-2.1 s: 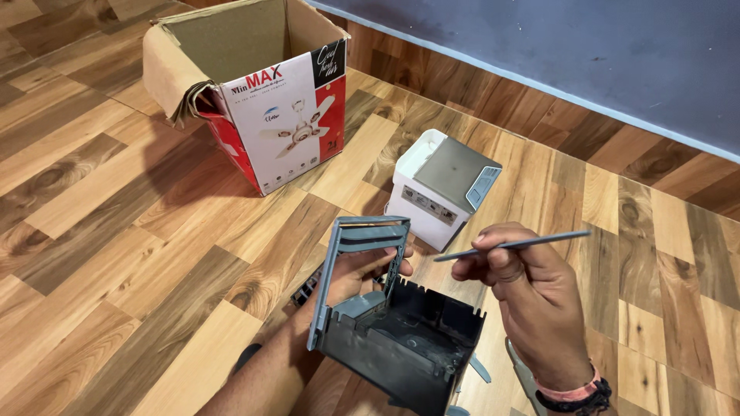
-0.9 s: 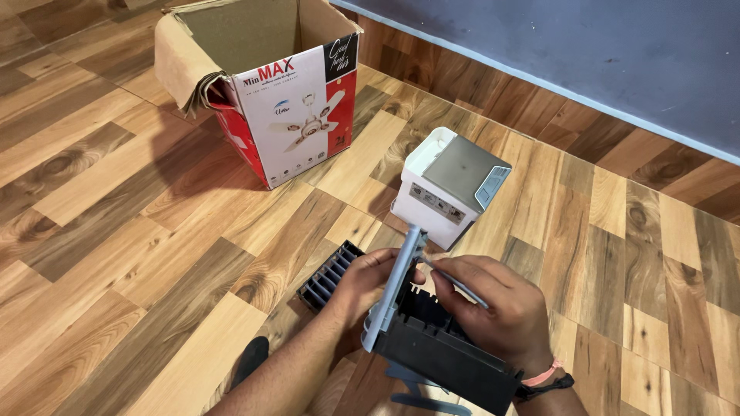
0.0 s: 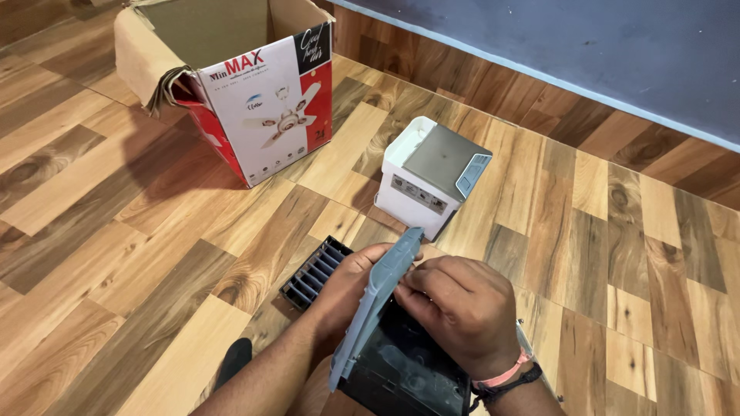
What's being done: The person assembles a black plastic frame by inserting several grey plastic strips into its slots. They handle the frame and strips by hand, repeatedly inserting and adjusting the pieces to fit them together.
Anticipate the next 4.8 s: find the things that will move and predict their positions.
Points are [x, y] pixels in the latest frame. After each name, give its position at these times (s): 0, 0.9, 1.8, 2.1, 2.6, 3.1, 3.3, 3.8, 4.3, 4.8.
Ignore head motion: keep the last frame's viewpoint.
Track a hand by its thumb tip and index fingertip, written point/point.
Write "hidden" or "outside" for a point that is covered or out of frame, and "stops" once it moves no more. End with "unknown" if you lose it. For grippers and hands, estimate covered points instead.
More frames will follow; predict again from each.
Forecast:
black plastic frame with grey louvered front: [395, 347] [410, 326] [419, 335] [417, 336] [415, 344] [412, 350] [403, 349] [385, 344] stops
grey plastic strip: hidden [472, 247] [443, 270] [441, 271] [432, 269] [408, 274] [398, 275] [386, 278] [387, 280] [380, 277]
left hand: [399, 255]/[416, 255] [391, 247]/[405, 248] [385, 253]/[401, 259] [389, 251]/[405, 258] [389, 256]/[404, 261] [389, 261]/[399, 268] [384, 264]/[400, 266] [370, 260]/[387, 269] [368, 256]/[383, 272] [368, 264]/[382, 275]
right hand: [398, 286]/[413, 281] [442, 250]/[447, 252] [419, 269]/[426, 264] [416, 270]/[423, 264] [405, 270]/[420, 264] [403, 272]/[415, 263] [401, 275]/[412, 267] [392, 277]/[402, 274] [388, 275]/[403, 277] [392, 281]/[405, 278]

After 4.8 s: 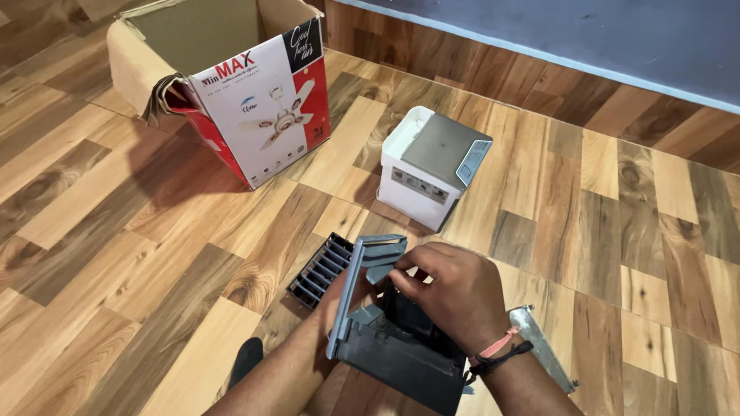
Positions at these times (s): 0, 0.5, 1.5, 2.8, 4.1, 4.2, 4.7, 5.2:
black plastic frame with grey louvered front: [388, 341] [388, 343] [378, 350] [408, 328] [413, 317] [416, 320] [404, 315] [410, 316]
grey plastic strip: [379, 273] [373, 275] [389, 279] [419, 250] [419, 233] [424, 234] [425, 239] [427, 240]
left hand: [371, 260]/[385, 270] [376, 256]/[398, 268] [390, 258]/[421, 268] [352, 233]/[364, 235] [353, 227]/[362, 221] [358, 229]/[370, 220] [358, 229]/[372, 222] [364, 233]/[372, 229]
right hand: [391, 276]/[404, 272] [388, 277]/[404, 275] [401, 302]/[409, 279] [436, 280]/[445, 266] [445, 247]/[442, 238] [444, 249]/[441, 241] [436, 250]/[433, 241] [431, 253]/[429, 248]

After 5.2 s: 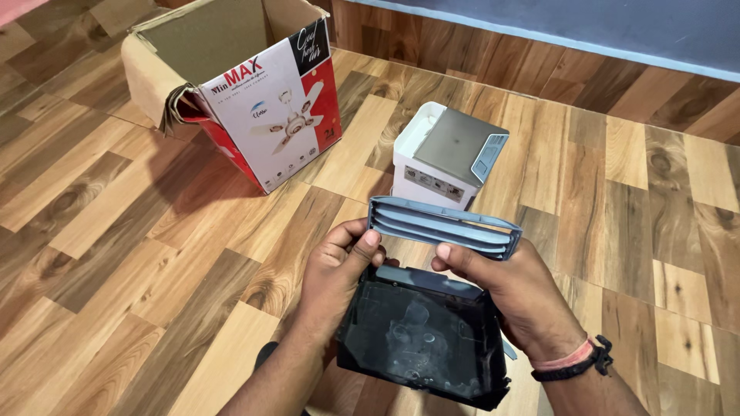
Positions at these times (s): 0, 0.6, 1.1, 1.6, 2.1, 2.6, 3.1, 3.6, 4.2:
black plastic frame with grey louvered front: [424, 314] [430, 314] [432, 318] [433, 321] [431, 320] [435, 325] [437, 327] [440, 326] [432, 312]
left hand: [375, 232]/[383, 227] [376, 230]/[387, 221] [388, 239]/[389, 231] [389, 236]/[392, 237] [381, 237]/[383, 234] [392, 243]/[391, 240] [395, 242]/[394, 245] [393, 244]/[394, 237] [384, 230]/[383, 235]
right hand: [444, 250]/[442, 245] [452, 244]/[446, 236] [449, 250]/[449, 237] [453, 248]/[451, 240] [444, 254]/[444, 239] [448, 253]/[448, 238] [450, 252]/[450, 240] [443, 258]/[445, 237] [463, 235]/[450, 234]

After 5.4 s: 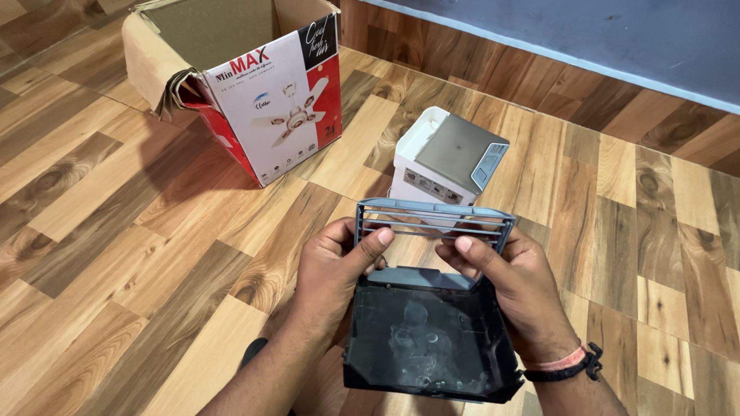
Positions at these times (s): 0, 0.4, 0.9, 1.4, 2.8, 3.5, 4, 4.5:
black plastic frame with grey louvered front: [429, 317] [435, 315] [434, 311] [420, 297] [417, 301] stops
grey plastic strip: [431, 233] [431, 233] [428, 234] [414, 222] stops
left hand: [389, 233]/[383, 237] [390, 237]/[387, 232] [386, 238]/[385, 242] [356, 227]/[364, 222] [360, 229]/[365, 236] [361, 232]/[367, 239] [362, 233]/[370, 236] [357, 231]/[364, 233]
right hand: [464, 240]/[458, 230] [461, 240]/[464, 224] [457, 241]/[458, 225] [479, 229]/[466, 221] [473, 227]/[462, 233] stops

